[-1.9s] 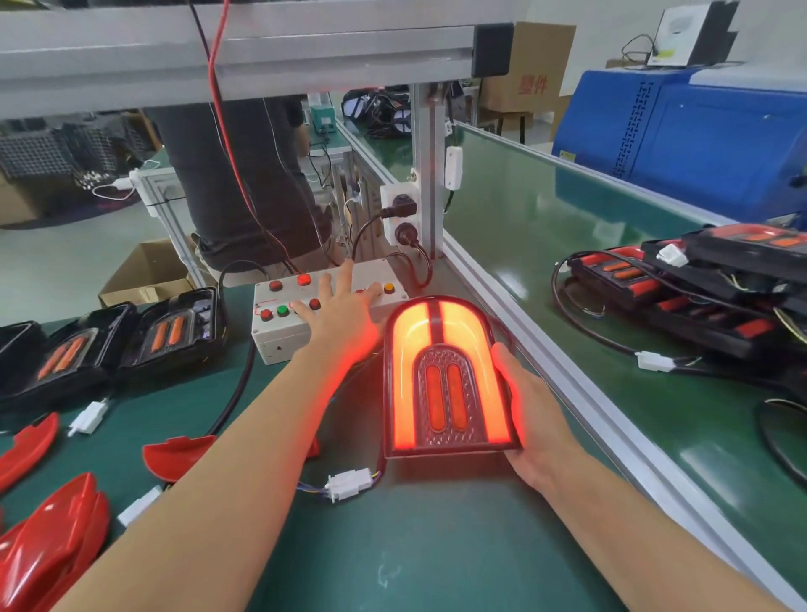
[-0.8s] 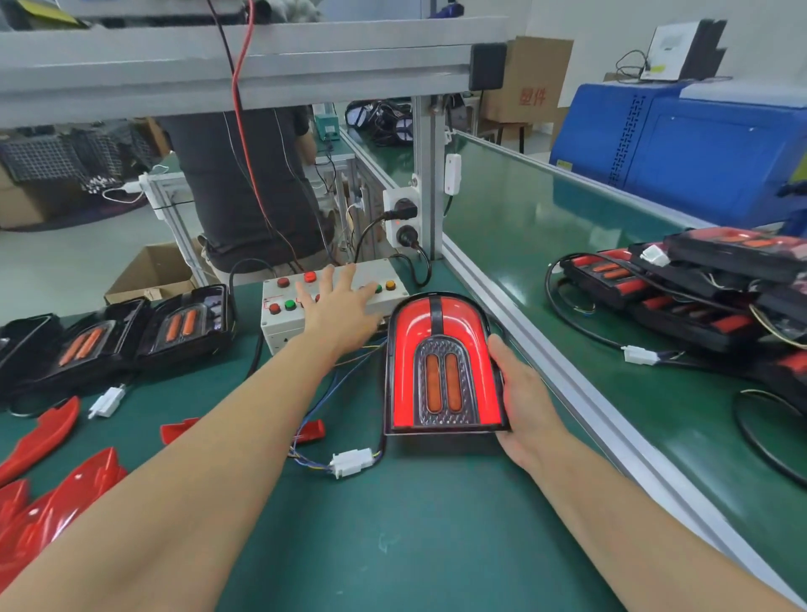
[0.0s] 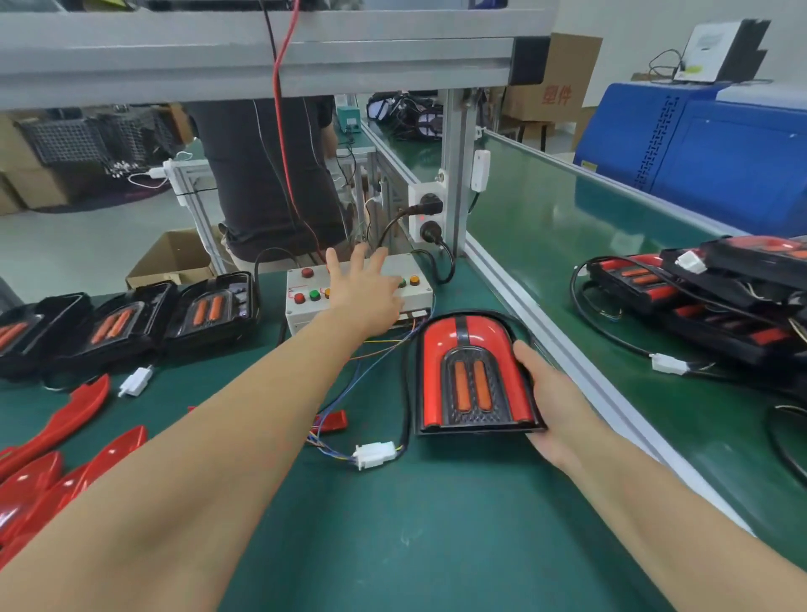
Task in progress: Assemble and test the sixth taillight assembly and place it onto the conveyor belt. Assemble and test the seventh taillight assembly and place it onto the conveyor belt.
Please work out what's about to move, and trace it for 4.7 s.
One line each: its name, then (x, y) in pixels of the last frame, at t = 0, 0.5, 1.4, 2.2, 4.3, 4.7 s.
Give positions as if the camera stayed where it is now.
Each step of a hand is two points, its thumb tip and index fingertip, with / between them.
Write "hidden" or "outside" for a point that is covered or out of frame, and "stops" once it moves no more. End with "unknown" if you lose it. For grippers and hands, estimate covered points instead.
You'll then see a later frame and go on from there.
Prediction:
red and black taillight assembly: (475, 375) (462, 378) (478, 376) (481, 371) hidden outside
white test connector with colored wires: (366, 457) (366, 457) (330, 450) stops
left hand: (399, 293)/(398, 278) (334, 442)/(346, 414) (333, 469)/(339, 443) (469, 387)/(478, 378) unknown
right hand: (512, 343)/(484, 353) (467, 338)/(466, 327) (382, 462)/(371, 431) (484, 376)/(475, 379) unknown

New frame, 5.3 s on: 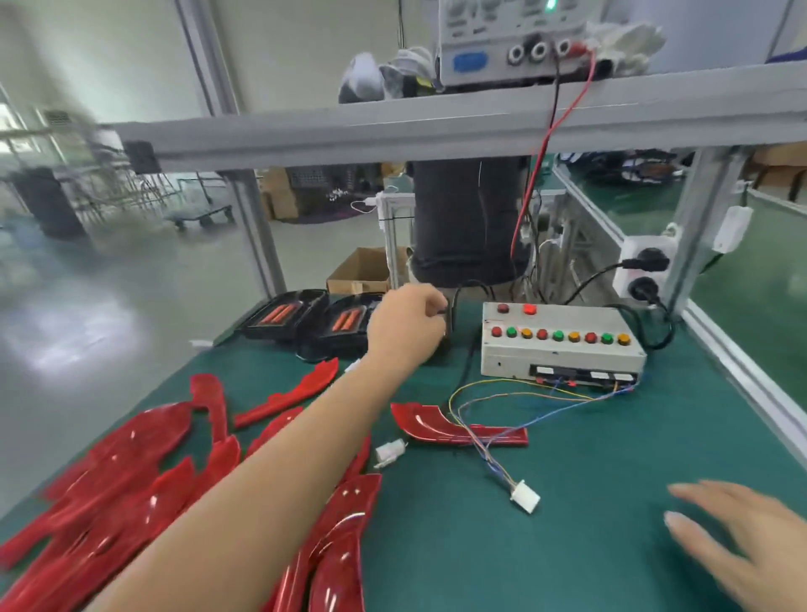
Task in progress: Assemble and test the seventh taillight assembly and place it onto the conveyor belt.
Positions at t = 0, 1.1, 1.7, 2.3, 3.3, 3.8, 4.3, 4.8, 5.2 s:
black taillight housing with cable: hidden (433, 306) (482, 346) (628, 442) (599, 483) (619, 490) (610, 481) (606, 486) (609, 490)
curved red lens strip: (441, 428) (441, 428) (441, 428) (441, 428) (447, 341) (626, 412) (653, 441) (639, 438) (648, 447)

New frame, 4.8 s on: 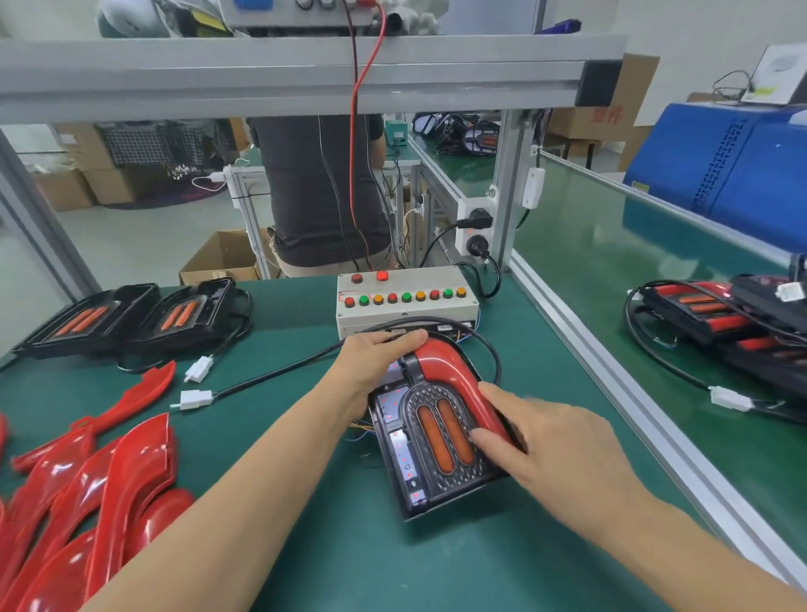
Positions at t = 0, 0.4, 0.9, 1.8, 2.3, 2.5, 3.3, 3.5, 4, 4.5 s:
black taillight housing with cable: (441, 427) (443, 429) (442, 430) (435, 422) (426, 419) (427, 417) (425, 418) (407, 427) (407, 427) (417, 432)
curved red lens strip: (462, 377) (467, 383) (462, 383) (457, 380) (443, 382) (443, 382) (441, 383) (408, 375) (408, 375) (422, 370)
curved red lens strip: (125, 406) (125, 406) (125, 406) (125, 406) (125, 406) (126, 400) (187, 305) (342, 352) (426, 363) (427, 373)
left hand: (427, 338)/(425, 345) (439, 338)/(432, 342) (425, 344)/(423, 348) (413, 324)/(415, 344) (167, 353)/(176, 348) (153, 387)/(144, 369) (226, 275)/(219, 241) (336, 305)/(351, 300) (367, 334)/(368, 349) (392, 358)/(402, 363)
right hand: (470, 428)/(469, 372) (469, 446)/(459, 437) (461, 434)/(451, 423) (457, 424)/(452, 427) (458, 420)/(445, 433) (458, 418)/(442, 433) (451, 406)/(444, 420) (432, 382)/(426, 365) (431, 404)/(431, 397) (440, 421)/(432, 364)

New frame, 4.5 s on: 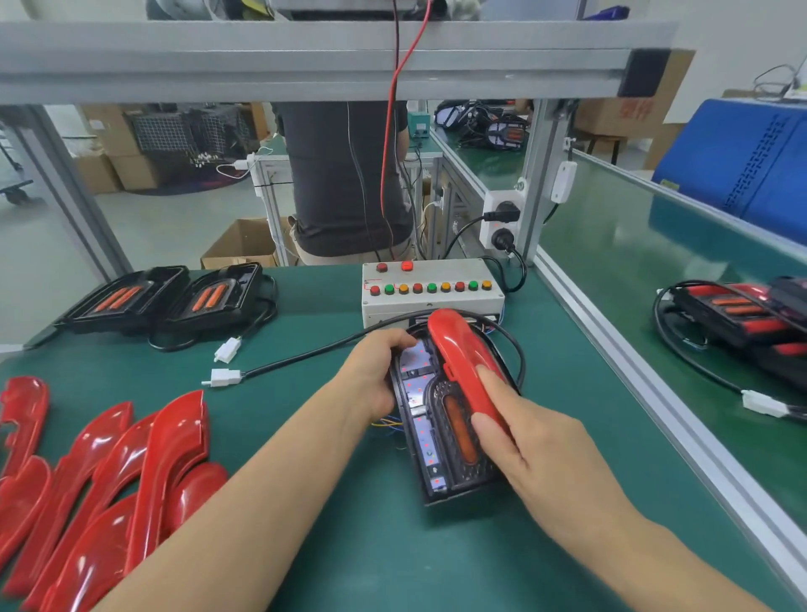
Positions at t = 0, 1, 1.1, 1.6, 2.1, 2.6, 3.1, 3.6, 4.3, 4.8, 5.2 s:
black taillight housing with cable: (451, 416) (464, 382) (465, 375) (502, 379) (505, 391) (505, 393) (493, 360) (543, 385) (588, 363) (568, 384) (585, 383)
curved red lens strip: (459, 356) (486, 347) (488, 338) (528, 343) (531, 357) (533, 359) (534, 345) (589, 373) (633, 353) (602, 374) (609, 369)
curved red lens strip: (464, 358) (427, 385) (427, 379) (458, 382) (462, 393) (463, 394) (460, 344) (517, 345) (556, 345) (528, 368) (540, 383)
left hand: (418, 346)/(429, 352) (435, 337)/(413, 315) (432, 328)/(411, 308) (460, 326)/(446, 314) (444, 336)/(451, 339) (441, 334)/(449, 339) (462, 331)/(480, 320) (527, 317)/(545, 322) (315, 351)/(325, 344) (403, 320)/(433, 322) (471, 429)/(477, 428)
right hand: (471, 408)/(463, 352) (471, 425)/(478, 445) (512, 428)/(506, 467) (487, 459)/(465, 441) (485, 468)/(463, 452) (479, 468)/(467, 446) (652, 378)/(579, 369) (613, 357)/(502, 341) (651, 296)/(571, 321) (588, 326)/(602, 318) (389, 323)/(380, 296)

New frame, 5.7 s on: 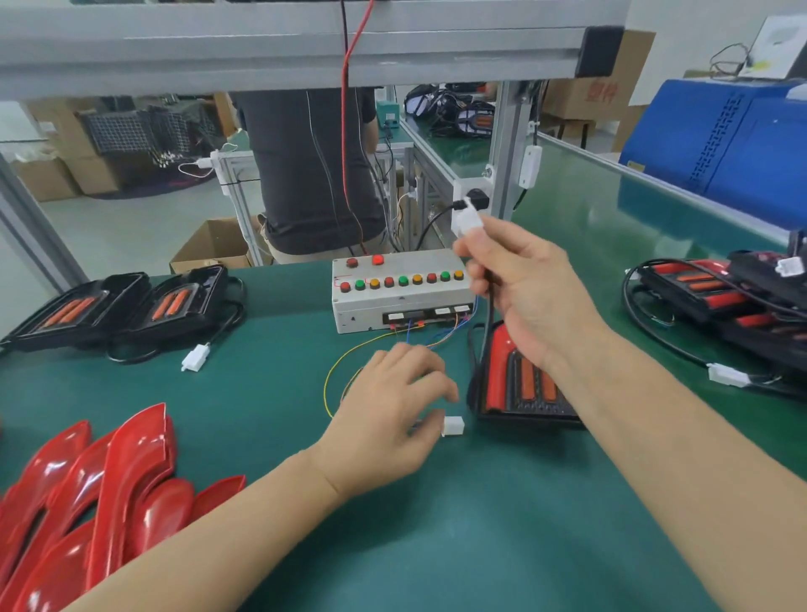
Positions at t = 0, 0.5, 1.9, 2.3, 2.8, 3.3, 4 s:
black taillight housing with cable: (523, 379) (523, 379) (523, 379) (523, 379) (546, 373) (520, 360) (524, 359)
curved red lens strip: (577, 353) (577, 353) (577, 353) (580, 354) (582, 355) (554, 345) (561, 344)
curved red lens strip: (498, 363) (498, 363) (498, 363) (498, 363) (511, 358) (494, 340) (500, 335)
white test connector with colored wires: (451, 427) (396, 319) (397, 335) (388, 341) (346, 370) (342, 363) (339, 356)
left hand: (434, 410)/(451, 394) (383, 330)/(390, 328) (389, 325)/(398, 337) (388, 341)/(387, 335) (359, 365)/(367, 364) (372, 370)/(376, 355) (324, 311)/(346, 271)
right hand: (465, 235)/(459, 217) (432, 333)/(430, 322) (412, 340)/(409, 332) (482, 322)/(504, 272) (564, 361)/(551, 373) (552, 341)/(524, 338) (579, 335)/(531, 337)

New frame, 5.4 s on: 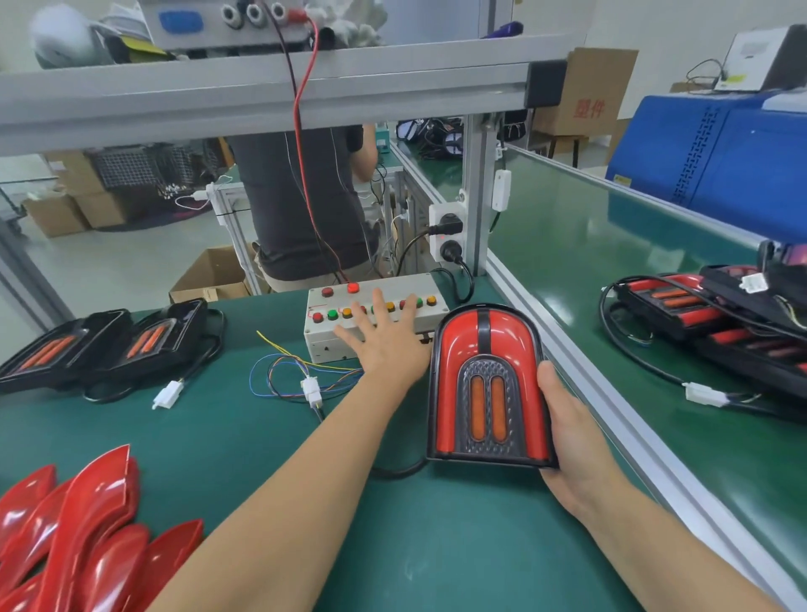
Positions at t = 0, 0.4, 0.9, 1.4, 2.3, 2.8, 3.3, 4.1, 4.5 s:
curved red lens strip: (526, 371) (529, 370) (528, 371) (529, 371) (540, 372) stops
left hand: (420, 334)/(409, 291) (441, 341)/(426, 289) (429, 333)/(412, 289) (416, 344)/(418, 291) (397, 349)/(420, 295) (397, 348)/(421, 296) (418, 331)/(420, 294) (400, 330)/(419, 296) (405, 328)/(421, 296)

